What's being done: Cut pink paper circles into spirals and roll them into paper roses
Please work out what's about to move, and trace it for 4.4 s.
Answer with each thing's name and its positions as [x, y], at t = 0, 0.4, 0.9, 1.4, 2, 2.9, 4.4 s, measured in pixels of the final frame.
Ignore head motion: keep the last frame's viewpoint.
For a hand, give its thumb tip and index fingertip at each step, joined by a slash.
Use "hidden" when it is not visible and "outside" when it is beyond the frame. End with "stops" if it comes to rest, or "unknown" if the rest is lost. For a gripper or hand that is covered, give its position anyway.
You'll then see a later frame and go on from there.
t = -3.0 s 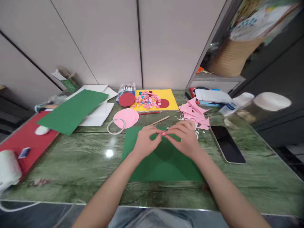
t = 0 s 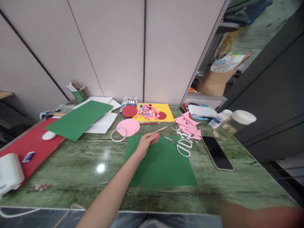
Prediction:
left hand: [158, 135]/[159, 138] [161, 139]/[161, 141] [161, 139]/[161, 141] [161, 139]/[162, 140] [160, 138]/[161, 142] [158, 135]/[159, 138] [161, 142]/[163, 139]

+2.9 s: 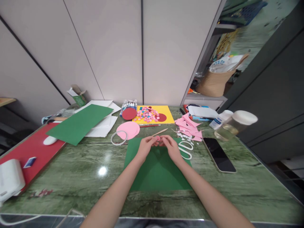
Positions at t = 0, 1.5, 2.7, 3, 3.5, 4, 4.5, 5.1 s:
thin wooden stick: [160, 132] [160, 132] [159, 129] [174, 136] [173, 139] [173, 142] [168, 144] [168, 148]
left hand: [158, 138]/[159, 141] [161, 145]/[163, 141] [154, 136]/[156, 139] [157, 138]/[158, 140] [162, 142]/[164, 142] [164, 144]/[161, 138] [157, 140]/[155, 137] [158, 140]/[155, 135]
right hand: [164, 138]/[160, 138] [162, 140]/[159, 139] [163, 131]/[162, 132] [175, 134]/[174, 134] [164, 142]/[167, 141] [164, 144]/[165, 141] [168, 144]/[165, 143] [166, 146]/[165, 147]

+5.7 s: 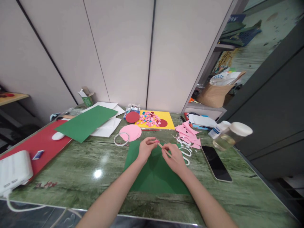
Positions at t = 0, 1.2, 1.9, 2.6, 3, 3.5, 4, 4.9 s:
small pink paper rose: [157, 142] [157, 142] [157, 143] [158, 143] [159, 144] [160, 145] [159, 144] [163, 145]
thin wooden stick: [166, 151] [164, 150] [163, 155] [164, 155] [164, 156] [166, 158] [174, 158] [173, 149]
left hand: [159, 143]/[156, 139] [159, 144]/[156, 140] [159, 144]/[156, 140] [159, 145]/[157, 141] [160, 145]/[157, 141] [161, 147]/[159, 142] [161, 146]/[158, 142] [164, 148]/[161, 141]
right hand: [164, 151]/[163, 151] [163, 150]/[164, 152] [162, 150]/[159, 149] [162, 150]/[162, 153] [162, 150]/[163, 154] [162, 151]/[164, 155] [168, 150]/[168, 151] [164, 147]/[163, 143]

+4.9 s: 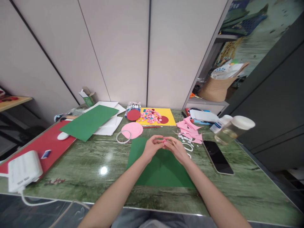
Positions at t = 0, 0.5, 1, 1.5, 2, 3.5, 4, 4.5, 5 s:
small pink paper rose: [164, 141] [165, 143] [163, 140] [164, 141] [162, 141] [164, 139] [164, 140] [160, 139] [159, 138]
right hand: [165, 143]/[164, 139] [165, 143]/[164, 138] [168, 138]/[165, 138] stops

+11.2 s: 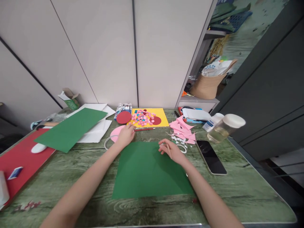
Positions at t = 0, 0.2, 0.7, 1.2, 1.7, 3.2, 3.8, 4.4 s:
thin wooden stick: [169, 150] [169, 152] [166, 154] [161, 151] [158, 133] stops
white-handled scissors: [181, 147] [181, 147] [181, 147] [181, 147] [173, 150] [167, 145] [162, 149] [161, 148]
thin white tape roll: [111, 143] [108, 144] [97, 153] stops
pink paper circle: [121, 134] [121, 134] [121, 134] [121, 135] [130, 139] [143, 136] [138, 134] [139, 134]
left hand: [135, 132]/[137, 128] [122, 140]/[123, 135] [118, 146]/[118, 138] [121, 143]/[123, 142] [131, 133]/[132, 132] [142, 142]/[138, 134] [137, 139]/[133, 134] [137, 140]/[133, 134]
right hand: [161, 146]/[161, 146] [161, 146]/[160, 146] [160, 149]/[160, 148] [163, 150]/[162, 148] [177, 153]/[177, 149] [162, 143]/[162, 149] [157, 150]/[159, 156] [157, 151]/[159, 157]

